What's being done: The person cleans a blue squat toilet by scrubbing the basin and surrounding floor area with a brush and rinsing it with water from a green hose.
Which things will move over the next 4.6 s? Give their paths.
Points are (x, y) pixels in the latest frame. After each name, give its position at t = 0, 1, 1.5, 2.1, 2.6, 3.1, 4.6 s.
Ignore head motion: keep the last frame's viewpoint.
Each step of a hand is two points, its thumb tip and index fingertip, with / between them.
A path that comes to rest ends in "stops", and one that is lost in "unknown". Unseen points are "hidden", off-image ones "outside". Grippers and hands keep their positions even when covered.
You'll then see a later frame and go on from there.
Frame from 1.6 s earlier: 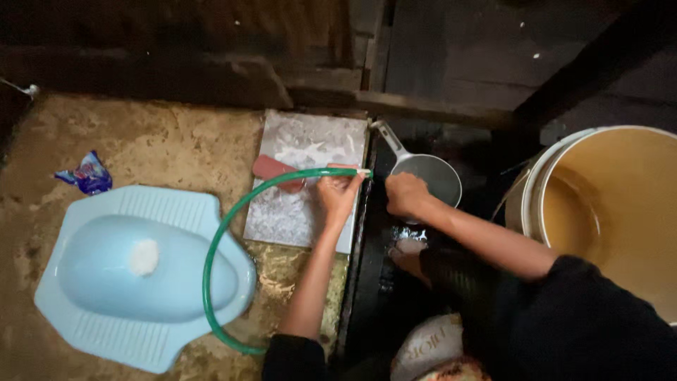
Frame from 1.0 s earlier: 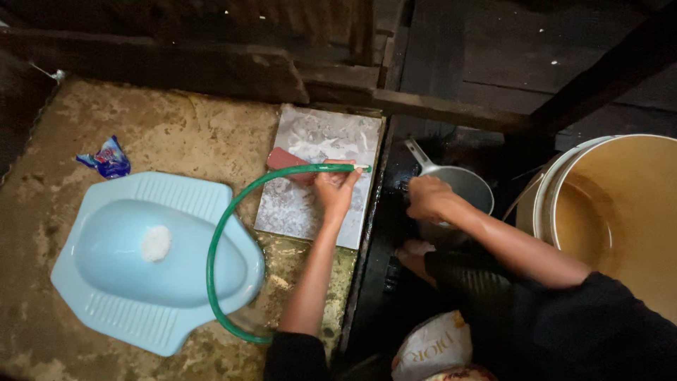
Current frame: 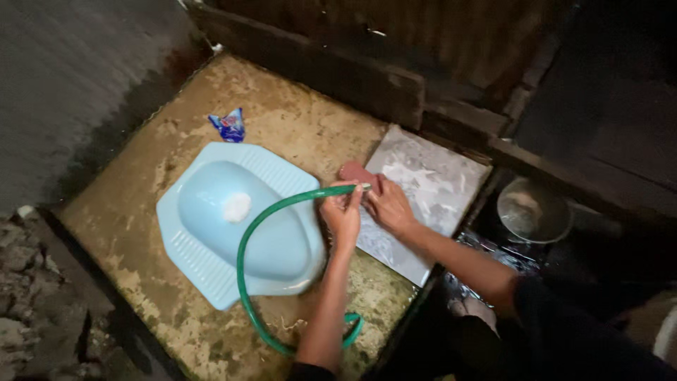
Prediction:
green hose: (243, 243) (222, 259) (218, 273) (217, 303) (210, 336) (275, 151) (241, 195)
pink scrub brush: (360, 177) (364, 145) (370, 142) (287, 242) stops
left hand: (360, 187)/(355, 183) (327, 184)/(321, 181) (321, 192)/(316, 190) (319, 195)/(317, 196) (263, 268)/(262, 273) (310, 275)/(334, 300) (247, 209)/(229, 206)
right hand: (362, 201)/(367, 191) (364, 184)/(369, 178) (374, 147)/(384, 141) (342, 301)/(336, 292) (333, 343)/(331, 339) (311, 217)/(310, 221) (297, 171)/(307, 126)

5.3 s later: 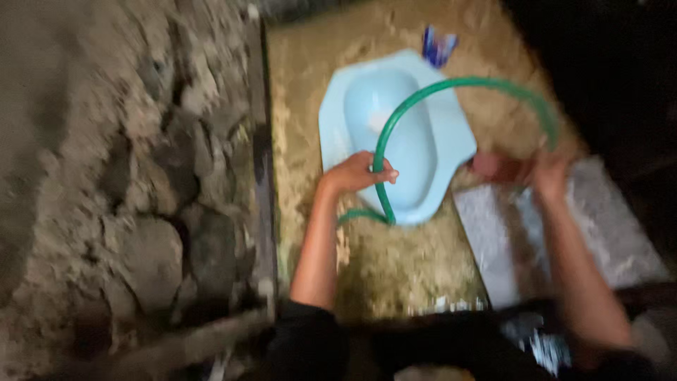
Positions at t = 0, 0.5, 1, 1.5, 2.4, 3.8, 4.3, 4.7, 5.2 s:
green hose: (407, 104) (402, 35) (342, 118) (336, 121) (354, 109) (374, 122) (348, 128) (314, 142) (306, 141)
pink scrub brush: (499, 167) (499, 167) (499, 167) (499, 167) (577, 133) (656, 204) (555, 183) (463, 202) (448, 220)
left hand: (397, 178)/(390, 181) (352, 74)/(352, 71) (452, 199)/(457, 191) (457, 152)/(473, 130) (498, 151)/(500, 138) (521, 179)/(526, 169) (469, 181)/(475, 177) (442, 172)/(443, 174) (425, 190)/(426, 195)
right hand: (542, 144)/(532, 159) (484, 162)/(478, 166) (466, 143)/(468, 142) (468, 169)/(463, 156) (549, 171)/(546, 155) (614, 226)/(639, 210) (525, 210)/(527, 199) (442, 231)/(442, 212) (437, 233)/(451, 205)

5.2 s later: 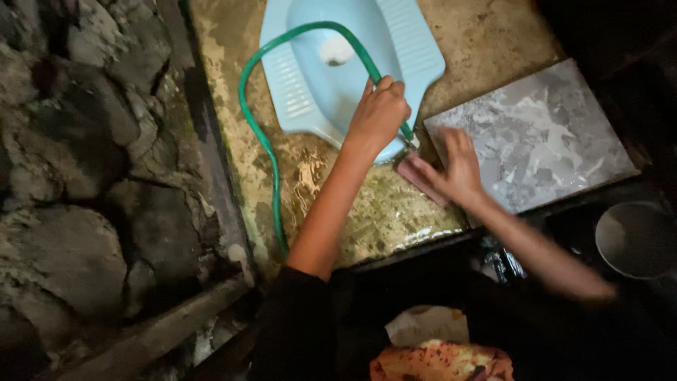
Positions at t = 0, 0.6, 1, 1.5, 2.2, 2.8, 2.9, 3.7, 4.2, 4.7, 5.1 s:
green hose: (249, 68) (295, 60) (279, 78) (252, 69) (259, 80) (257, 84) (254, 88) (245, 104) (279, 99) (309, 60) (231, 96)
pink scrub brush: (421, 178) (431, 196) (327, 180) (261, 148) (231, 157) (225, 178) (227, 169) (235, 235) (256, 193) (275, 179) (275, 179)
left hand: (400, 116)/(401, 121) (425, 207)/(437, 173) (339, 194)/(322, 179) (275, 156)/(251, 139) (250, 159)/(238, 150) (246, 189)/(221, 175) (242, 179)/(219, 161) (255, 249)/(225, 231) (295, 159)/(279, 146) (329, 96)/(339, 79) (327, 145)/(315, 145)
right hand: (415, 164)/(430, 131) (434, 120)/(428, 122) (363, 136)/(359, 137) (287, 156)/(291, 150) (261, 136)/(264, 132) (236, 168)/(237, 164) (234, 177)/(233, 172) (238, 193)/(235, 191) (309, 187)/(302, 182) (379, 161)/(378, 147) (393, 98)/(408, 71)

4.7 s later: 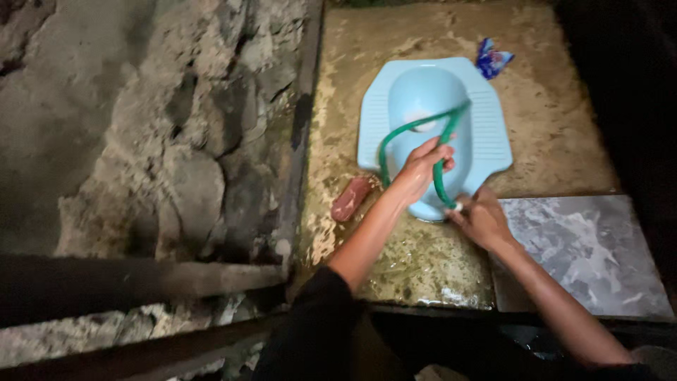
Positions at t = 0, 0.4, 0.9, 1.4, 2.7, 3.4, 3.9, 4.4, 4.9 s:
green hose: (434, 117) (358, 121) (360, 139) (368, 140) (371, 137) stops
left hand: (445, 147)/(455, 138) (418, 184)/(405, 181) (408, 205)/(412, 180) (426, 206)/(427, 182) (428, 203)/(428, 180) (431, 200)/(427, 178) (427, 202)/(423, 177) stops
right hand: (453, 213)/(456, 202) (485, 169)/(502, 153) (487, 177)/(484, 174) (499, 175)/(495, 173) (500, 179)/(498, 178) (494, 179)/(493, 179) (493, 177)/(491, 177) (490, 176)/(488, 174) (496, 175)/(496, 175)

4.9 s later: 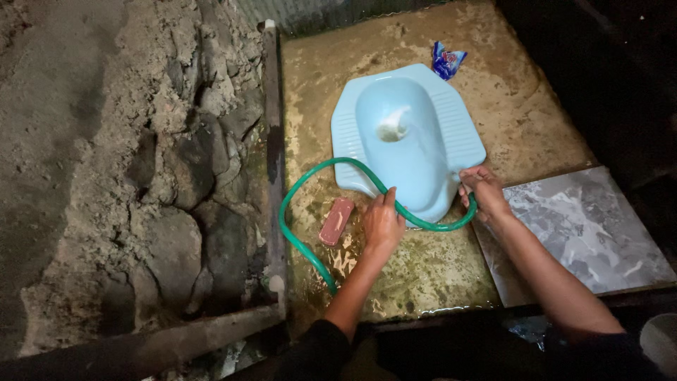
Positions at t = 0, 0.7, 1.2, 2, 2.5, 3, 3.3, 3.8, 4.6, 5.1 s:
green hose: (336, 160) (338, 159) (336, 160) (337, 157) (334, 155) (342, 138) (342, 142) (350, 118) (354, 118) (377, 158)
blue detergent packet: (447, 61) (447, 61) (447, 61) (447, 61) (447, 61) (447, 61) (447, 61) (447, 61) (460, 54) (510, 148)
left hand: (403, 209)/(391, 187) (404, 210)/(390, 186) (402, 215)/(388, 189) (396, 219)/(387, 188) (399, 215)/(388, 188) (443, 216)/(431, 190) (448, 179)/(436, 178) (438, 100)/(431, 104) (432, 100)/(432, 94) (503, 167)/(506, 163)
right hand: (463, 174)/(463, 174) (455, 178)/(453, 175) (454, 180)/(456, 176) (456, 180)/(457, 177) (455, 178)/(456, 176) (461, 161)/(462, 162) (454, 143)/(450, 142) (459, 62)/(459, 61) (465, 68)/(468, 61) (524, 166)/(525, 166)

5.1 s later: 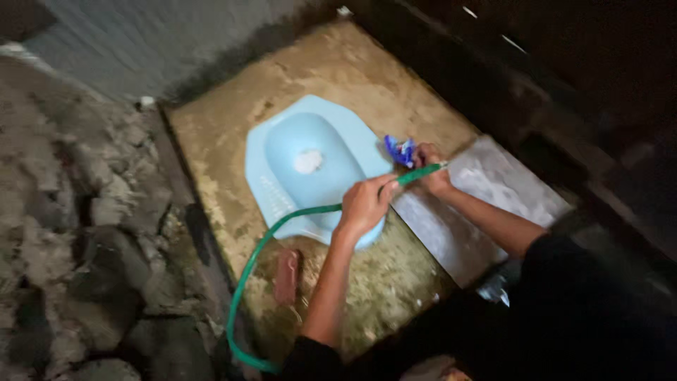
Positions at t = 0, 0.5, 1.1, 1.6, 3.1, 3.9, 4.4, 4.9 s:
green hose: (284, 220) (394, 226) (437, 216) (427, 210) (266, 249) (262, 254) (257, 249) (249, 251)
blue detergent packet: (400, 151) (552, 194) (634, 180) (634, 181) (571, 221) stops
left hand: (395, 184)/(396, 177) (505, 199)/(504, 190) (564, 186)/(563, 180) (541, 178)/(540, 175) (353, 246)/(342, 239) (349, 247)/(341, 244) (327, 247)/(324, 238) (334, 251)/(320, 242)
right hand: (419, 160)/(419, 160) (546, 210)/(549, 212) (616, 196)/(627, 190) (597, 196)/(620, 192) (344, 170)/(347, 174) (353, 170)/(350, 173) (342, 183)/(346, 186) (338, 188)/(336, 192)

